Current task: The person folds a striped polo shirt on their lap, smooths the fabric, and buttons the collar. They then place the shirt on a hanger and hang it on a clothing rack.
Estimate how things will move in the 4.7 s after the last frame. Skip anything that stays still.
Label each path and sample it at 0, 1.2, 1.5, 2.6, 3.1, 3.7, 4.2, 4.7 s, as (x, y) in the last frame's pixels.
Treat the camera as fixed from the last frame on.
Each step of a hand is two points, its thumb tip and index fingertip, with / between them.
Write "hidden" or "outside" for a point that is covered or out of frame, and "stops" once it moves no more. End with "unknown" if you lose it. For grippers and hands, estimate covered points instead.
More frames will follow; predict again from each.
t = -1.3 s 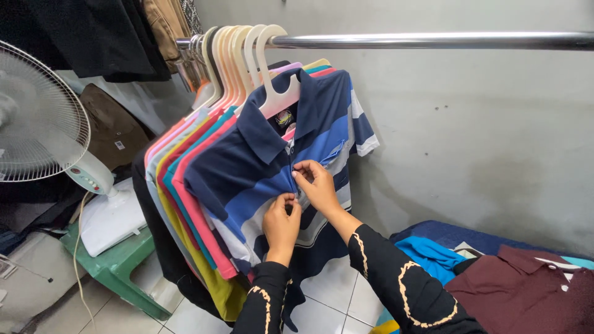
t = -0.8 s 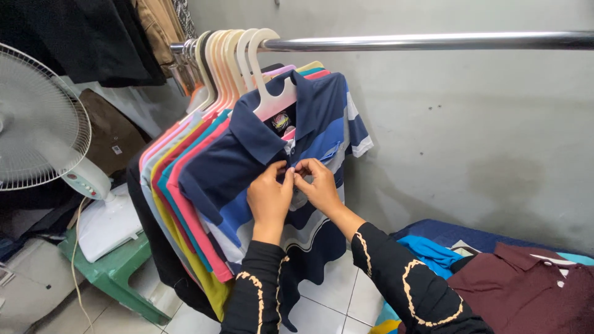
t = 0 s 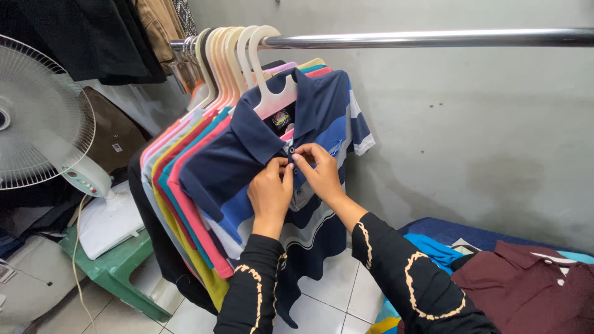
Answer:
left hand: (291, 169)/(287, 166) (261, 228)/(272, 203) (259, 229)/(270, 203) (260, 231)/(271, 204) (258, 234)/(270, 206) (275, 246)/(282, 210) (326, 163)/(329, 158) (328, 167)/(324, 163)
right hand: (295, 156)/(295, 153) (336, 157)/(330, 146) (337, 161)/(335, 153) (328, 162)/(323, 155) (327, 150)/(326, 136) (345, 156)/(342, 143) (341, 159)/(340, 152) (342, 154)/(342, 152)

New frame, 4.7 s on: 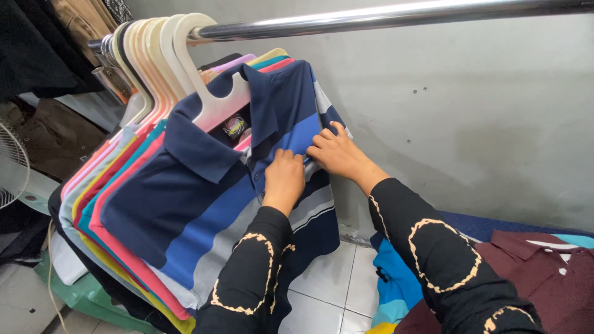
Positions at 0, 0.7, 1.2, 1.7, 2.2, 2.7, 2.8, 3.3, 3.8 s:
navy, blue and grey striped polo shirt: (249, 200) (246, 200) (248, 204) (250, 200) (255, 202) (252, 202) (298, 206) stops
maroon polo shirt: (543, 286) (543, 286) (543, 286) (543, 286) (543, 286) (543, 286) (543, 286) (543, 286) outside
left hand: (301, 170)/(296, 166) (291, 159)/(295, 148) (283, 198)/(287, 182) (282, 194)/(284, 181) (262, 240)/(285, 220) (313, 290)/(319, 248) (351, 289)/(358, 247) (470, 333)/(467, 294) (455, 317)/(465, 308)
right hand: (314, 154)/(315, 151) (307, 154)/(315, 143) (317, 139)/(322, 129) (323, 129)/(332, 128) (322, 173)/(330, 170) (348, 190)/(361, 175) (386, 210)/(400, 192) (529, 309)/(557, 302) outside

